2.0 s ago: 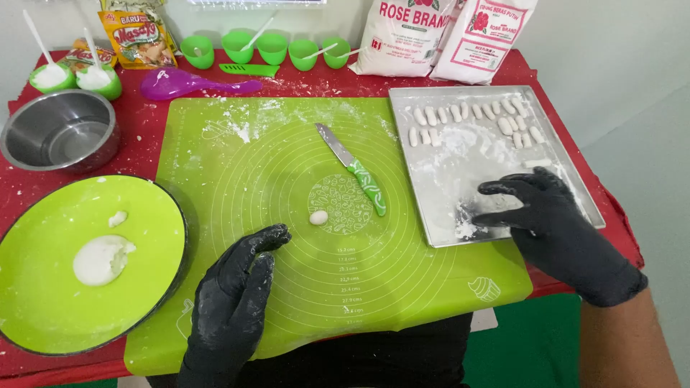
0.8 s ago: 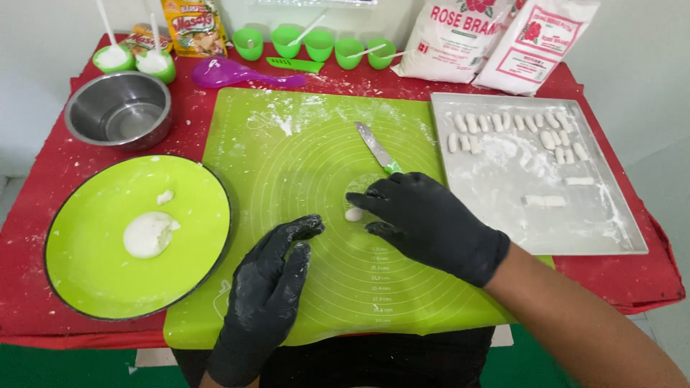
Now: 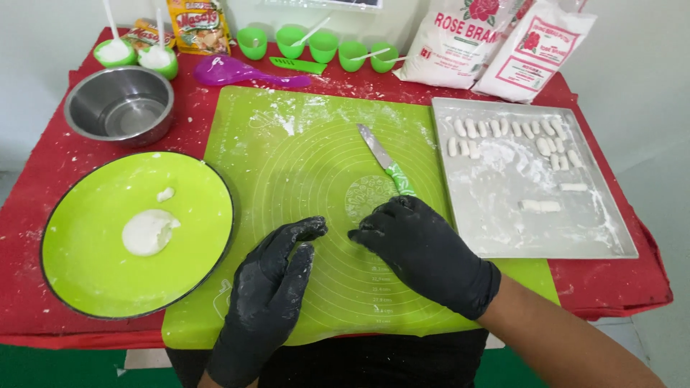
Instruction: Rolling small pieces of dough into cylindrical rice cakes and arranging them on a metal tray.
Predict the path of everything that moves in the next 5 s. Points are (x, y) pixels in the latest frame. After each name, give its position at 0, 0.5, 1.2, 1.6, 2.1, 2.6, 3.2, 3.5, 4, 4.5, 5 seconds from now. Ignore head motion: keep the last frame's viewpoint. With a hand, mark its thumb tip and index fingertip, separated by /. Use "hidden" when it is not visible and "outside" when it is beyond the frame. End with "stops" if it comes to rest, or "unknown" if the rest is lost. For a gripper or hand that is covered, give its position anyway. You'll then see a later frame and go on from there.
small white dough piece: hidden hidden (504, 207) (506, 207) (487, 204) (361, 218) hidden hidden hidden (365, 223) (365, 223)
left hand: (304, 249)/(320, 226) (308, 248)/(323, 226) (310, 249)/(326, 227) (311, 249)/(326, 228) (310, 248)/(325, 225) (305, 250)/(319, 227) (297, 248)/(314, 227) (295, 248)/(308, 222) (279, 247)/(286, 211) (285, 246)/(292, 213) (285, 247)/(297, 218)
right hand: (377, 240)/(351, 234) (490, 198)/(477, 179) (496, 220)/(485, 199) (495, 216)/(490, 200) (486, 212)/(473, 196) (365, 221)/(343, 207) (344, 291)/(342, 221) (318, 236)/(318, 171) (317, 235)/(313, 167) (373, 279)/(368, 204) (406, 201)/(402, 161)

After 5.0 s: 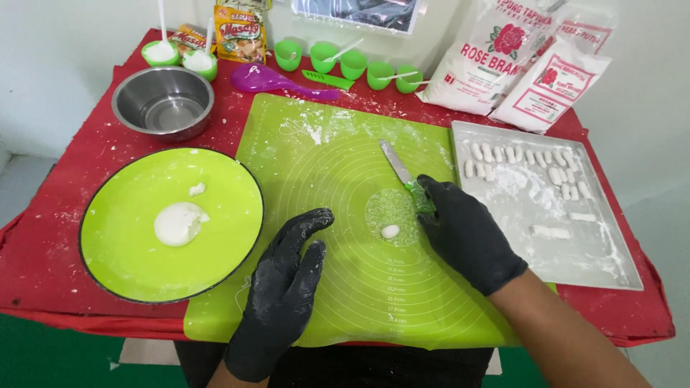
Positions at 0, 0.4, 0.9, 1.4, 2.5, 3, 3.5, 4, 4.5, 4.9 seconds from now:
green-handled knife: (410, 184) (421, 173) (422, 151) stops
square metal tray: (537, 200) (537, 200) (537, 200) (537, 200) (537, 200) (537, 200) (537, 200) (530, 202) (538, 231) (542, 230)
left hand: (316, 246)/(327, 220) (315, 247)/(328, 221) (316, 246)/(328, 222) (313, 245)/(315, 212) (347, 330)/(351, 281) (245, 325)/(242, 309) (327, 321)/(339, 286) (343, 283)/(344, 241) stops
right hand: (423, 215)/(422, 176) (434, 199)/(433, 166) (434, 167)/(437, 146) (338, 236)/(338, 180) (443, 331)/(436, 295) (578, 329)/(587, 318) (553, 195)/(546, 183) (618, 238)/(616, 229) (632, 275)/(634, 264) (557, 178)/(557, 164)

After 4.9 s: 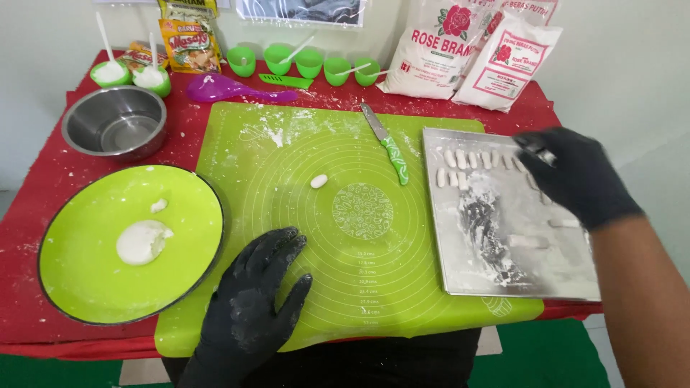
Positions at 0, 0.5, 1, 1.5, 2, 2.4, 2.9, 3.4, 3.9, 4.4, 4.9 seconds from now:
small white dough piece: (319, 181) (319, 181) (319, 181) (319, 181) (319, 181) (319, 181) (319, 181) (337, 215) (334, 206) (332, 198) (332, 238)
left hand: (307, 279)/(300, 241) (304, 276)/(298, 239) (309, 277)/(299, 237) (320, 286)/(303, 233) (321, 284)/(303, 230) (323, 283)/(305, 228) (316, 271)/(297, 221) (310, 270)/(286, 222) (307, 269)/(275, 218) (303, 267)/(267, 218) (304, 269)/(291, 228)
right hand: (520, 154)/(519, 140) (465, 129)/(472, 114) (460, 126)/(464, 115) (459, 118)/(460, 108) (461, 118)/(464, 106) (463, 119)/(469, 104) (330, 200)/(318, 164) (343, 254)/(335, 223) (291, 216)/(289, 161) (313, 207)/(319, 183) (324, 243)/(316, 225)

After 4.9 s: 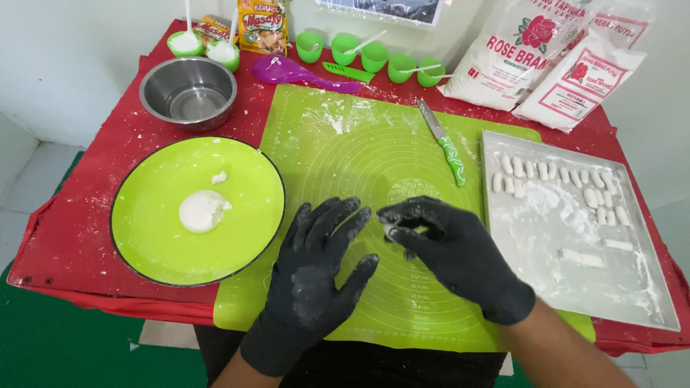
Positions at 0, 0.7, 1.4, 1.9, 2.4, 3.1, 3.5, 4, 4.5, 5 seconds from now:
small white dough piece: (390, 230) (400, 242) (389, 248) (387, 252) (384, 256) (386, 257) (388, 255) (401, 252) (387, 251) (394, 243)
left hand: (373, 255)/(368, 213) (391, 255)/(395, 237) (380, 261)/(378, 249) (381, 260)/(381, 245) (381, 262)/(381, 248) (389, 271)/(389, 244) (388, 264)/(389, 250) (381, 256)/(384, 237) stops
right hand: (389, 233)/(380, 215) (397, 255)/(409, 235) (392, 257)/(396, 242) (391, 261)/(397, 243) (385, 264)/(388, 244) (385, 261)/(389, 243) (382, 257)/(385, 240) (395, 252)/(390, 243) (380, 257)/(388, 237) (392, 248)/(389, 230)

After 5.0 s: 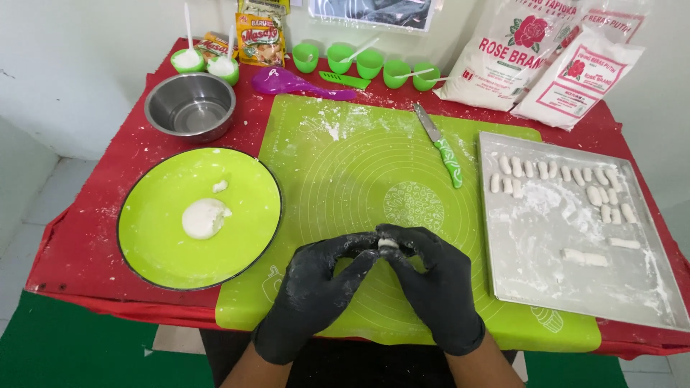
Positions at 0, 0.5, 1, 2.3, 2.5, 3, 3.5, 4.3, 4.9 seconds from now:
small white dough piece: (387, 244) (405, 227) hidden hidden hidden (390, 179) (391, 176) (384, 174) (392, 182)
left hand: (375, 257)/(379, 242) (369, 245)/(379, 225) (388, 160)/(385, 151) (381, 186)/(376, 173) (387, 188)/(382, 173) (391, 189)/(385, 168) (384, 185)/(381, 167) (385, 186)/(377, 167) (381, 191)/(380, 173)
right hand: (387, 249)/(384, 232) (396, 235)/(395, 214) (377, 179)/(369, 150) (390, 189)/(394, 172) (390, 186)/(395, 170) (395, 182)/(393, 166) (392, 183)/(398, 164) (390, 182)/(397, 172) (389, 191)/(393, 164)

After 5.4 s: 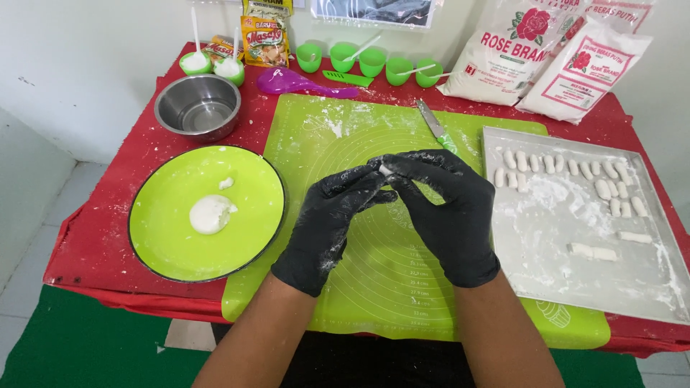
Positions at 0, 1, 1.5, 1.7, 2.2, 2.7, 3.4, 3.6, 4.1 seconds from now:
small white dough piece: (385, 169) (204, 91) (210, 109) (212, 114) (225, 52) (365, 137) (375, 168) (377, 177) (384, 199)
left hand: (381, 182)/(382, 166) (350, 158)/(369, 158) (335, 164)/(341, 144) (330, 163)/(339, 143) (327, 155)/(344, 141) (328, 155)/(353, 144) (328, 159)/(354, 137) (320, 156)/(361, 142) (283, 158)/(304, 127)
right hand: (390, 176)/(390, 157) (203, 94)/(205, 86) (213, 102)/(202, 98) (215, 109)/(207, 106) (226, 44)/(232, 53) (359, 136)/(357, 135) (284, 235)/(271, 166) (331, 150)/(323, 112) (369, 215)/(370, 187)

